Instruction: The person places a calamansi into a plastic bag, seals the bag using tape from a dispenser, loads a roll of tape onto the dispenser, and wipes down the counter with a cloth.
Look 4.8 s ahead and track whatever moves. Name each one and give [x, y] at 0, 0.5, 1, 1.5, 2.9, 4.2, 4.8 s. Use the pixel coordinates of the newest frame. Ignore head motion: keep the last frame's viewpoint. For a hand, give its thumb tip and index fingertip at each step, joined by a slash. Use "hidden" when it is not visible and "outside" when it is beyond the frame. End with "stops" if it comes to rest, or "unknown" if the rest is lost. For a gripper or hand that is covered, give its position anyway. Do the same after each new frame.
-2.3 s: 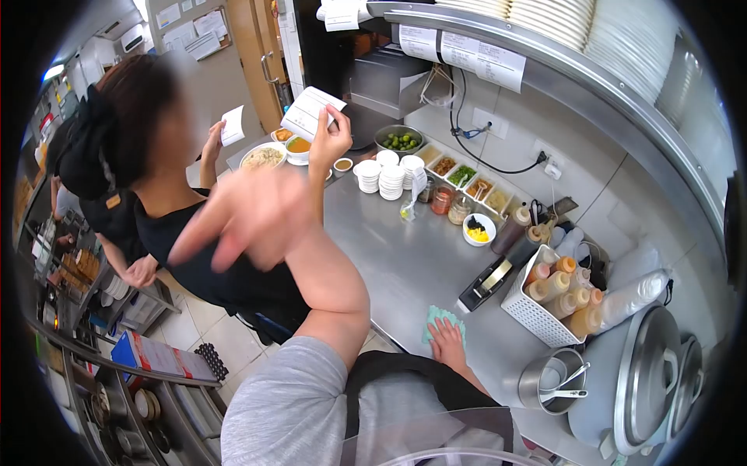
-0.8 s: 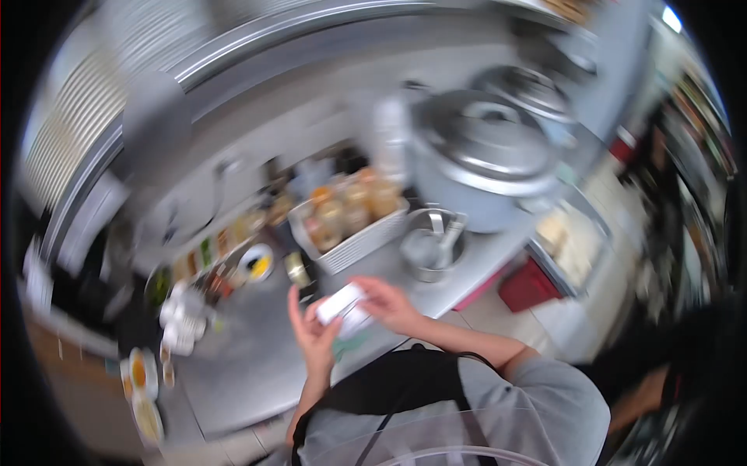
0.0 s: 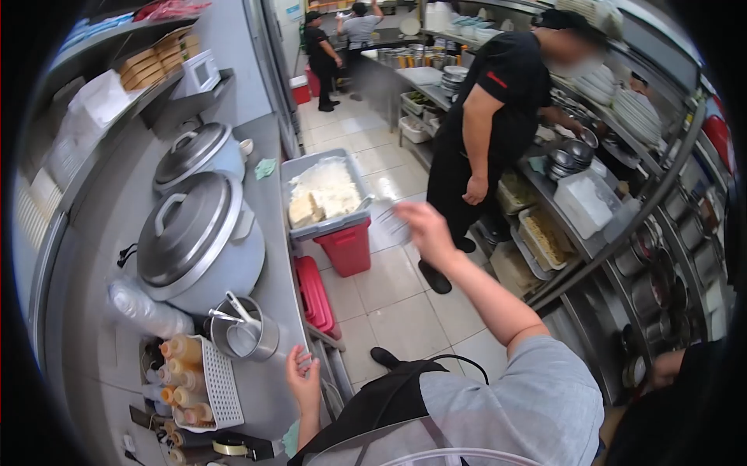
white paper order ticket: [390, 221] [617, 106] [655, 96] hidden hidden hidden hidden
green cleaning cloth: [292, 439] [292, 439] [292, 439] [292, 439] [301, 453] [248, 397] [250, 397]
left hand: [316, 362]/[296, 345] [384, 329]/[376, 315] [414, 322]/[404, 317] [418, 334]/[405, 333] [322, 440]/[315, 440] outside outside
right hand: [417, 225]/[399, 214] [625, 114]/[625, 105] [661, 99]/[663, 95] [657, 76]/[663, 75] [311, 447]/[302, 460] [257, 400]/[243, 403] [257, 399]/[244, 402]

